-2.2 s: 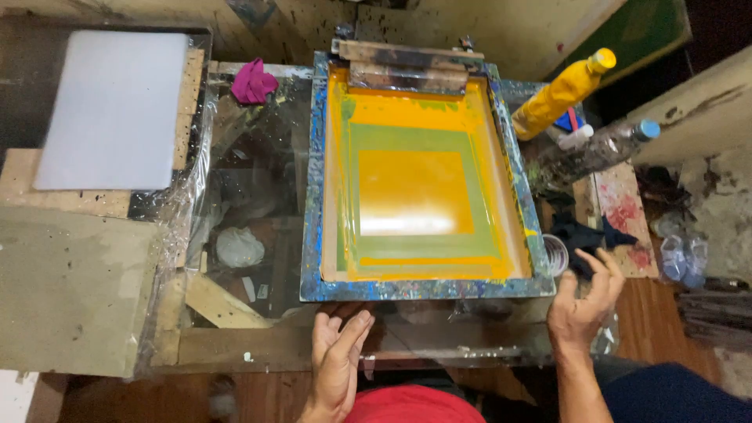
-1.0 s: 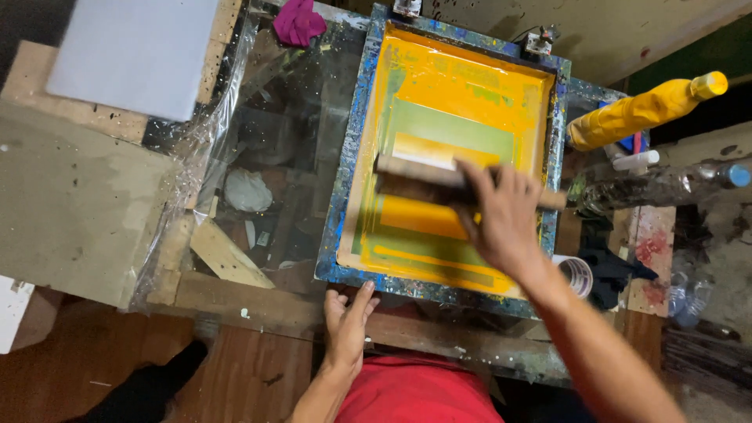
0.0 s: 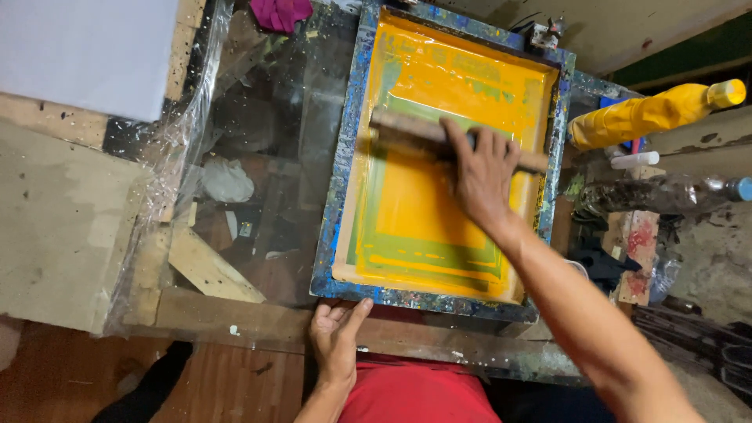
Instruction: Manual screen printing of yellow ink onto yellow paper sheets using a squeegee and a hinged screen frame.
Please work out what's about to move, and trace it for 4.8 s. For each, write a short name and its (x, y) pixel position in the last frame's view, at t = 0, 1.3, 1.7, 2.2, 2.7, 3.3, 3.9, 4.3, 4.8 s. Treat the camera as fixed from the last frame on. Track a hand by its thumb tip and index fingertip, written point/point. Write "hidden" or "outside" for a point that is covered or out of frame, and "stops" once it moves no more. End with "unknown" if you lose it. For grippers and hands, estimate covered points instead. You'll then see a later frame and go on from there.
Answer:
wooden-handled squeegee: (456, 143) outside outside outside outside (538, 217) (479, 113) (466, 277) (464, 258)
blue hinged screen frame: (447, 159) (530, 82) (521, 76) (507, 78) (520, 116) (456, 168) stops
clear sheet with yellow print: hidden (439, 212) (442, 215) (431, 212) (215, 235) (75, 326) hidden hidden hidden
left hand: (369, 303)/(352, 297) (382, 278)/(358, 255) (374, 269)/(371, 266) (350, 262)/(349, 261) (96, 310)/(81, 304) (377, 323)/(350, 322) (373, 318)/(345, 321) stops
right hand: (445, 167)/(446, 120) outside outside outside (717, 178)/outside (523, 218)/(530, 197) (465, 125)/(470, 105) (469, 292)/(454, 255) (467, 269)/(455, 235)

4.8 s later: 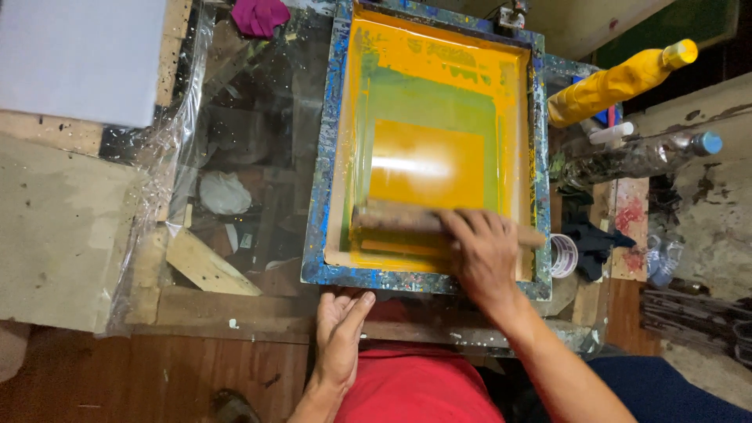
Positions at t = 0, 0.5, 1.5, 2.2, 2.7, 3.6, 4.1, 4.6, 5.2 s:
wooden-handled squeegee: (447, 228) (443, 118) (431, 182) (444, 131) (594, 120) (671, 69) (716, 39) (581, 80) (478, 152)
blue hinged screen frame: (432, 147) (429, 151) (427, 144) (430, 143) (488, 91) (500, 79) (507, 73) (475, 113) (434, 148)
clear sheet with yellow print: hidden hidden hidden hidden (425, 232) (442, 190) (359, 193) (149, 255) (149, 255)
left hand: (368, 297)/(340, 309) (353, 287)/(349, 297) (354, 282)/(342, 292) (363, 289)/(352, 283) (382, 251)/(353, 215) (378, 244)/(374, 243) (255, 242)/(255, 239) (53, 295)/outside (368, 307)/(341, 311)
right hand: (454, 244)/(440, 211) (444, 131)/(441, 112) (431, 207)/(421, 161) (443, 149)/(448, 116) (644, 131)/(691, 99) unknown

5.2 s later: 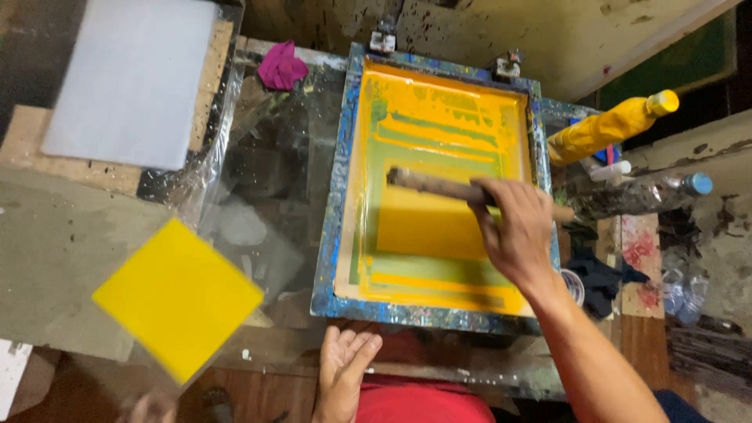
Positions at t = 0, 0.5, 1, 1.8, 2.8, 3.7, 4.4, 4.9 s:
wooden-handled squeegee: (476, 196) (452, 103) (452, 278) (449, 144) (438, 239) (466, 224) (696, 87) (700, 93)
blue hinged screen frame: (437, 190) (435, 193) (436, 189) (436, 188) (431, 186) (442, 185) (485, 117) (487, 119)
left hand: (374, 343)/(348, 347) (372, 341)/(345, 348) (373, 337)/(342, 346) (373, 334)/(343, 346) (362, 320)/(352, 319) (375, 337)/(349, 337) (386, 286)/(369, 277) (384, 282)/(381, 275)
right hand: (480, 204)/(476, 185) (450, 120)/(448, 99) (462, 293)/(442, 262) (442, 159)/(442, 139) (441, 262)/(423, 222) (481, 233)/(473, 204) (656, 78)/(708, 57) (655, 75)/(712, 51)

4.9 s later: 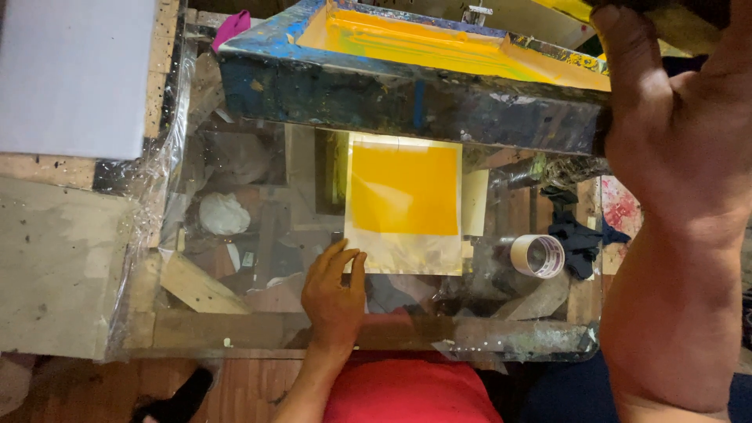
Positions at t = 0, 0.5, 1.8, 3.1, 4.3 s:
wooden-handled squeegee: (664, 21) (607, 26) (423, 47) (432, 268) (420, 226)
blue hinged screen frame: (441, 71) (448, 86) (411, 160) (406, 153) (406, 156)
clear sheet with yellow print: (405, 200) (293, 213) hidden hidden hidden
left hand: (358, 256)/(354, 248) (201, 281)/(197, 276) (360, 309)/(344, 295) (358, 307)/(343, 299) (343, 293)/(335, 301)
right hand: (616, 4)/outside (601, 47)/outside (433, 75)/(419, 36) (445, 289)/(416, 255) (421, 247)/(399, 209)

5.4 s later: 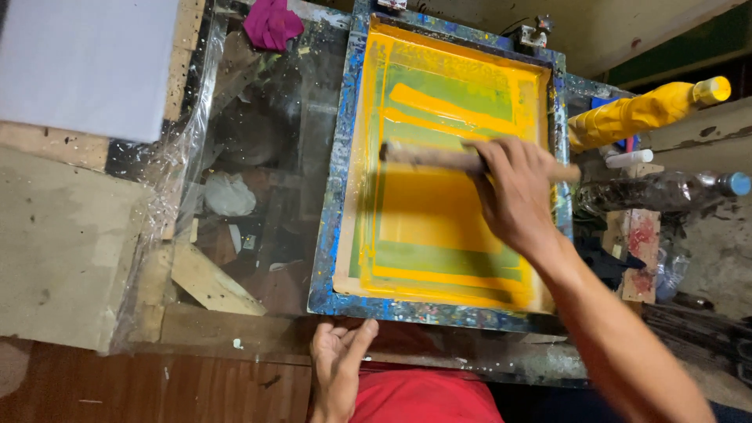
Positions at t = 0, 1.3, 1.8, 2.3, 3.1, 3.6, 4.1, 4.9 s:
wooden-handled squeegee: (476, 162) hidden (703, 78) (579, 87) (469, 95) (464, 247) (455, 283) (455, 230)
blue hinged screen frame: (449, 170) hidden (521, 109) (483, 143) (444, 177) (443, 168) stops
clear sheet with yellow print: hidden (449, 222) (267, 229) (152, 245) stops
left hand: (370, 324)/(347, 332) (381, 274)/(379, 270) (140, 276)/(132, 271) (135, 316)/(89, 302) (379, 333)/(354, 338) (379, 332)/(345, 339) (379, 328)/(347, 336) (362, 309)/(353, 318)

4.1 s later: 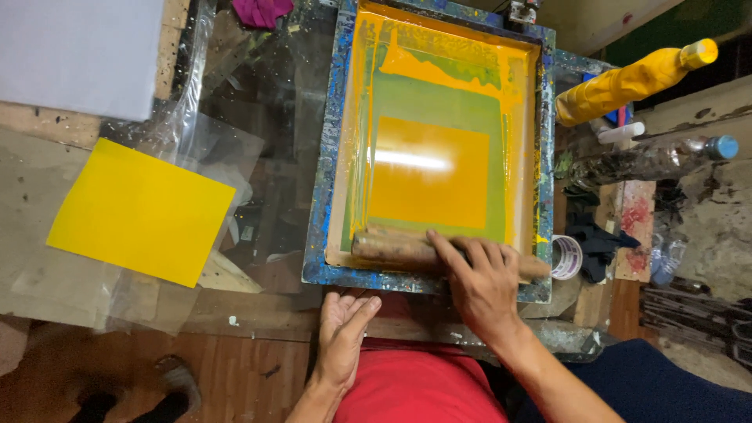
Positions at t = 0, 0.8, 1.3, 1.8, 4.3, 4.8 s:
wooden-handled squeegee: (449, 254) (448, 202) (440, 221) (446, 124) hidden hidden
left hand: (375, 301)/(343, 310) (358, 285)/(350, 294) (359, 284)/(352, 288) (358, 286)/(350, 284) outside outside
right hand: (455, 262)/(434, 232) (452, 218)/(432, 176) (445, 242)/(423, 199) (441, 147)/(434, 100) unknown

